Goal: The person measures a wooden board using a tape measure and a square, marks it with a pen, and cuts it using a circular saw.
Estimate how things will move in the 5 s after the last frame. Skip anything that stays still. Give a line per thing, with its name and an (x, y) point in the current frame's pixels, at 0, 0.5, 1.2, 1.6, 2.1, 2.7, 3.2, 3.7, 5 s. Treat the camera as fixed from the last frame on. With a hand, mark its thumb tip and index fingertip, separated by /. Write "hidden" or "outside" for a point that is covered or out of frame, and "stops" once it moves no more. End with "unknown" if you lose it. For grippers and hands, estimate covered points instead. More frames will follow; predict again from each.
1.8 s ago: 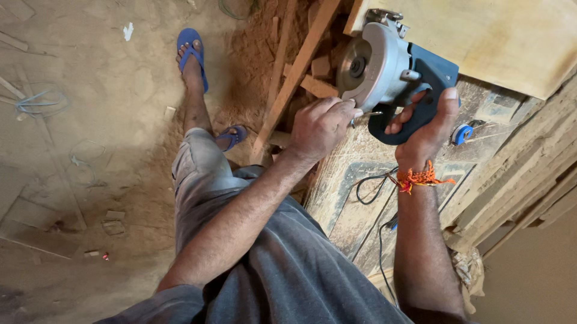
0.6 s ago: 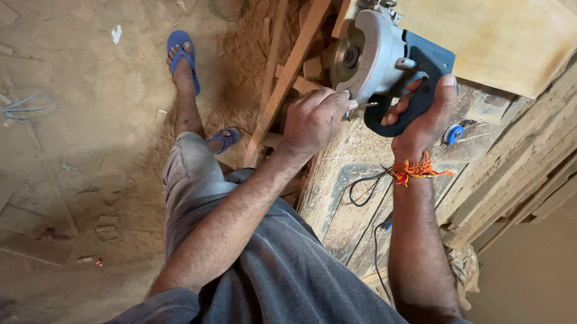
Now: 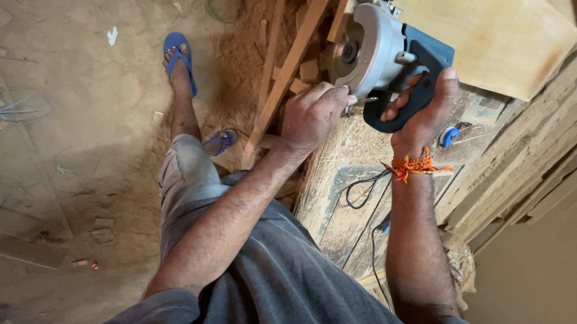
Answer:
circular saw: (391, 59) (393, 55) (395, 46) (395, 42) (396, 39) (399, 35) (400, 31) (403, 28) (405, 12)
left hand: (351, 99)/(346, 92) (352, 95)/(348, 85) (354, 87)/(348, 78) (352, 84)/(347, 75) (355, 79)/(348, 70) (357, 75)/(350, 63) (358, 69)/(349, 57) (359, 66)/(352, 57) (329, 71)/(321, 73)
right hand: (457, 74)/(414, 84) (459, 69)/(416, 78) (464, 57)/(420, 69) (467, 53)/(421, 64) (472, 50)/(422, 61) (475, 43)/(425, 56) (478, 37)/(427, 49) (489, 27)/(431, 43) outside/(442, 15)

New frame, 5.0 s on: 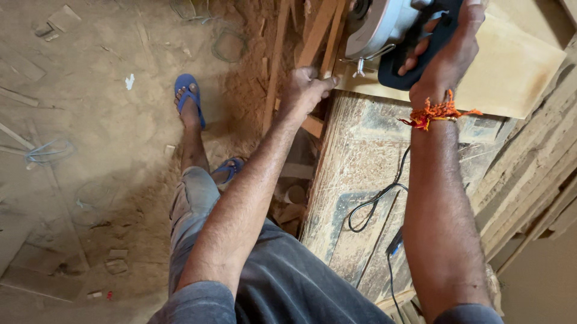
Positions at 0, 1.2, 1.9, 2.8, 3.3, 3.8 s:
circular saw: (403, 25) (412, 8) (412, 6) (407, 9) (408, 7) (468, 97)
thin wooden offcut strip: (334, 38) (340, 34) (338, 36) (337, 40) (237, 45) outside
left hand: (337, 80)/(328, 83) (337, 81)/(327, 83) (337, 82)/(327, 85) (336, 85)/(324, 87) (255, 104)/(253, 102) (38, 187)/(36, 206)
right hand: (483, 4)/(433, 28) outside/(450, 5) outside outside outside (501, 140)/(479, 138)

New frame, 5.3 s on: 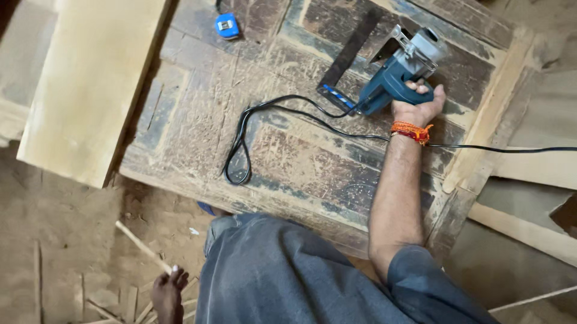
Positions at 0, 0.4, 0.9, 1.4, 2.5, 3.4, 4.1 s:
circular saw: (401, 72) (408, 81) (421, 101) (428, 105) (406, 67) stops
wide pale wooden board: (90, 81) (90, 81) (90, 81) (90, 81) (89, 92) (92, 72) (61, 118)
thin wooden offcut strip: (144, 248) (162, 178) (222, 155) (110, 291) hidden hidden hidden
blue tape measure: (227, 26) (227, 26) (227, 26) (227, 26) (227, 26) (192, 8) (72, 202)
blue pen: (338, 96) (338, 96) (338, 96) (338, 96) (326, 82) hidden (57, 190)
left hand: (176, 263)/(180, 267) (188, 215)/(188, 215) (229, 180)/(233, 183) (144, 273)/(147, 272) (102, 168)/(106, 169) (113, 204)/(116, 202) (119, 208)/(126, 200)
right hand: (445, 88)/(429, 89) (444, 95)/(442, 99) (445, 116)/(440, 115) (448, 126)/(435, 120) (342, 87)/(345, 83) (217, 17)/outside (114, 200)/(112, 180)

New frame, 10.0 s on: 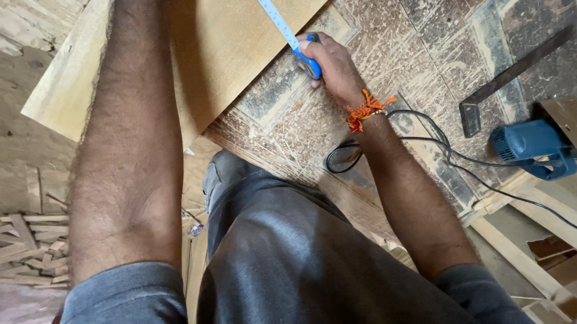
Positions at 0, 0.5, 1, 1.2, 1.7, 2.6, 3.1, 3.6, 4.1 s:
blue tape measure: (307, 61) (306, 58) (309, 57) (304, 57) (203, 70) outside outside outside (234, 1)
blue pen: (311, 38) (309, 34) (310, 32) (306, 32) (177, 47) hidden hidden hidden outside
right hand: (308, 46)/(297, 42) (307, 43)/(295, 39) (307, 41)/(298, 42) (298, 45)/(297, 38) (186, 95)/(197, 61) (227, 5)/outside (214, 6)/outside unknown

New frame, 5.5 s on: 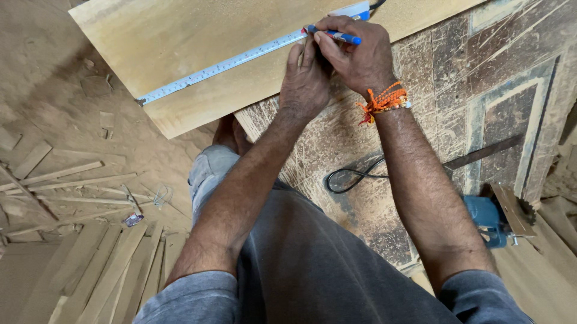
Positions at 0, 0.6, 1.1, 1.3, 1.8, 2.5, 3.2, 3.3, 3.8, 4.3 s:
blue tape measure: (355, 12) (356, 12) (357, 12) (358, 12) (358, 9) (351, 14) (319, 44) (305, 67) (283, 192) (300, 186)
blue pen: (335, 35) (337, 36) (336, 36) (337, 35) (336, 34) (429, 16) hidden hidden hidden hidden
left hand: (328, 75)/(328, 46) (329, 73)/(328, 45) (330, 74)/(328, 47) (329, 73)/(330, 45) (330, 72)/(329, 44) (320, 63)/(333, 31) (298, 61)/(292, 43) (282, 79)/(276, 68) (267, 195)/(268, 190) (284, 187)/(282, 179)
right hand: (317, 38)/(321, 24) (319, 39)/(323, 24) (319, 36)/(321, 25) (319, 36)/(321, 23) (319, 34)/(320, 22) outside (331, 57)/(326, 32) (317, 79)/(310, 55) (290, 200)/(288, 182) (304, 202)/(307, 180)

